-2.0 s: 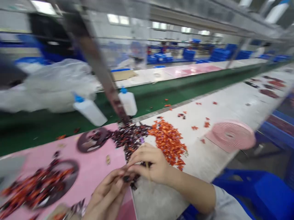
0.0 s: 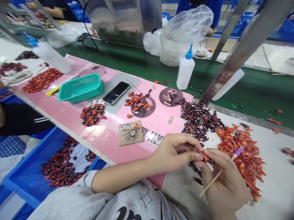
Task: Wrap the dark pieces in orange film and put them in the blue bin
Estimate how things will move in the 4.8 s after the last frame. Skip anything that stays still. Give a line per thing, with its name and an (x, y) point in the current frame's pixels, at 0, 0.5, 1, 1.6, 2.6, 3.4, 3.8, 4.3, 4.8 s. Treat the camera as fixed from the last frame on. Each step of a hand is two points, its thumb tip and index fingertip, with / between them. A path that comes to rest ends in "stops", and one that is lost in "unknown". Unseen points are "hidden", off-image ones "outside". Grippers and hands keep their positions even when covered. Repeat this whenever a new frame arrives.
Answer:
wooden applicator stick with purple tip: (221, 173) (207, 162) (198, 155) (218, 168) (184, 147) (136, 120) (129, 123) (111, 134) (115, 133)
small dark and orange assembled piece: (204, 157) (158, 115) (136, 95) hidden hidden hidden hidden hidden hidden
small dark plastic piece: hidden hidden hidden hidden (114, 121) (100, 130) (104, 130) stops
left hand: (211, 162)/(200, 154) (190, 147)/(188, 151) (136, 101)/(140, 100) (187, 135)/(186, 127) (112, 121)/(118, 116) (97, 127)/(104, 126) (102, 128)/(109, 126) (103, 130)/(109, 129) (103, 130)/(109, 129)
right hand: (196, 157)/(201, 151) (172, 139)/(176, 128) (186, 145)/(188, 136) (204, 153)/(202, 144) (175, 135)/(179, 130) (123, 118)/(132, 127) (121, 118)/(124, 125) (104, 129)/(104, 133) (108, 129)/(108, 134)

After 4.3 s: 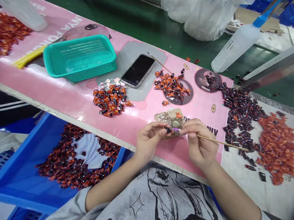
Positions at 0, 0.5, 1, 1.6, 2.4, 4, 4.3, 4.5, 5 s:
wooden applicator stick with purple tip: (209, 139) (210, 137) (204, 130) (214, 131) (292, 185) hidden hidden (193, 177) (188, 175)
small dark plastic piece: (167, 130) (169, 130) (170, 132) (171, 132) (174, 141) (177, 171) (171, 163) (170, 157) (166, 154)
small orange plastic piece: hidden hidden hidden hidden hidden hidden (175, 166) (174, 160) (171, 159)
left hand: (170, 129)/(166, 126) (172, 130)/(168, 126) (173, 132)/(169, 126) (172, 132)/(170, 127) (177, 141)/(170, 135) (182, 188)/(181, 161) (177, 176)/(173, 151) (180, 179)/(171, 147) (173, 168)/(170, 142)
right hand: (189, 131)/(179, 135) (191, 130)/(180, 135) (189, 125)/(180, 132) (204, 125)/(190, 131) (291, 168)/outside unknown

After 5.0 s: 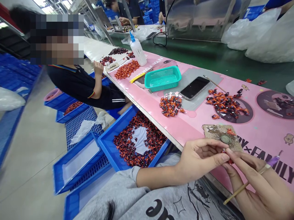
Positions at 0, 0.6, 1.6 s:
wooden applicator stick with purple tip: (251, 180) (246, 176) (219, 142)
small dark plastic piece: (226, 154) (221, 157) (200, 132)
small orange plastic piece: (230, 159) (226, 160) (203, 134)
left hand: (240, 160)/(227, 148) (234, 156)/(218, 158) (202, 133)/(199, 129)
right hand: (227, 165)/(235, 149) (219, 162)/(220, 162) (196, 135)/(201, 129)

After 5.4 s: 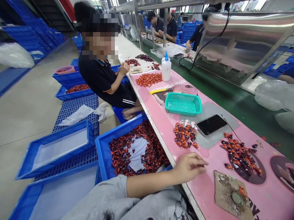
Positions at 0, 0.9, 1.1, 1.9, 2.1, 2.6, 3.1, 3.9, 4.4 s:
wooden applicator stick with purple tip: hidden hidden outside (277, 219) outside outside outside outside outside
small dark plastic piece: hidden (204, 172) (217, 184) (229, 202) (230, 205) (234, 211) (232, 209) (235, 213) (235, 213)
left hand: (209, 172)/(210, 165) (208, 175)/(208, 169) (219, 186)/(217, 176) (232, 204)/(225, 194) (234, 205)/(227, 196) (238, 212)/(230, 202) (236, 211)/(228, 200) (238, 214)/(234, 205) (238, 214)/(233, 205)

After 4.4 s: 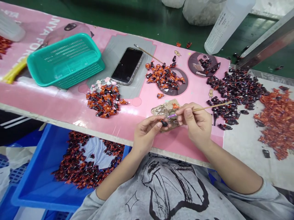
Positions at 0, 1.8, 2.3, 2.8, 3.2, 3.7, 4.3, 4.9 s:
wooden applicator stick with purple tip: (200, 109) (249, 149) (230, 136) (213, 124) (220, 144) (210, 148) (210, 153) (223, 154)
small dark plastic piece: (164, 123) (182, 156) (185, 143) (191, 137) (197, 129) (192, 133) (189, 140) (199, 145)
small orange plastic piece: hidden (223, 134) (212, 123) (201, 113) (200, 124) (196, 133) (194, 140) (203, 143)
left hand: (164, 123)/(163, 118) (183, 162)/(183, 154) (184, 153)/(190, 135) (194, 139)/(197, 131) (196, 131)/(199, 125) (194, 132)/(194, 126) (187, 135)/(198, 140) (202, 149)/(200, 149)
right hand: (184, 107)/(176, 116) (225, 132)/(221, 129) unknown

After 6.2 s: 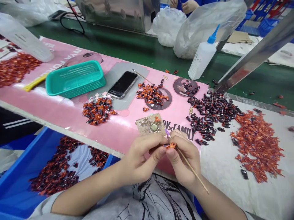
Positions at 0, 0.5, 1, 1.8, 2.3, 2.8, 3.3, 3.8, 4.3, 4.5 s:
wooden applicator stick with purple tip: (187, 161) (191, 147) (226, 139) (172, 127) (170, 131) (171, 136) (164, 145) (168, 136) stops
small dark plastic piece: hidden hidden hidden (125, 125) (131, 131) (140, 132) (140, 132) (141, 134) stops
left hand: (170, 149)/(167, 155) (162, 95)/(158, 100) (187, 118)/(189, 120) (130, 125)/(131, 122) (131, 130)/(132, 126) (140, 131)/(141, 127) (141, 131)/(142, 128) (143, 134)/(144, 128) stops
right hand: (166, 148)/(170, 158) (177, 134)/(176, 127) (219, 120)/(218, 114) (155, 123)/(156, 128) (156, 126)/(154, 129) (156, 128)/(153, 130) (148, 137)/(145, 139) (152, 132)/(152, 135) (150, 132)/(150, 135) (150, 132)/(150, 136)

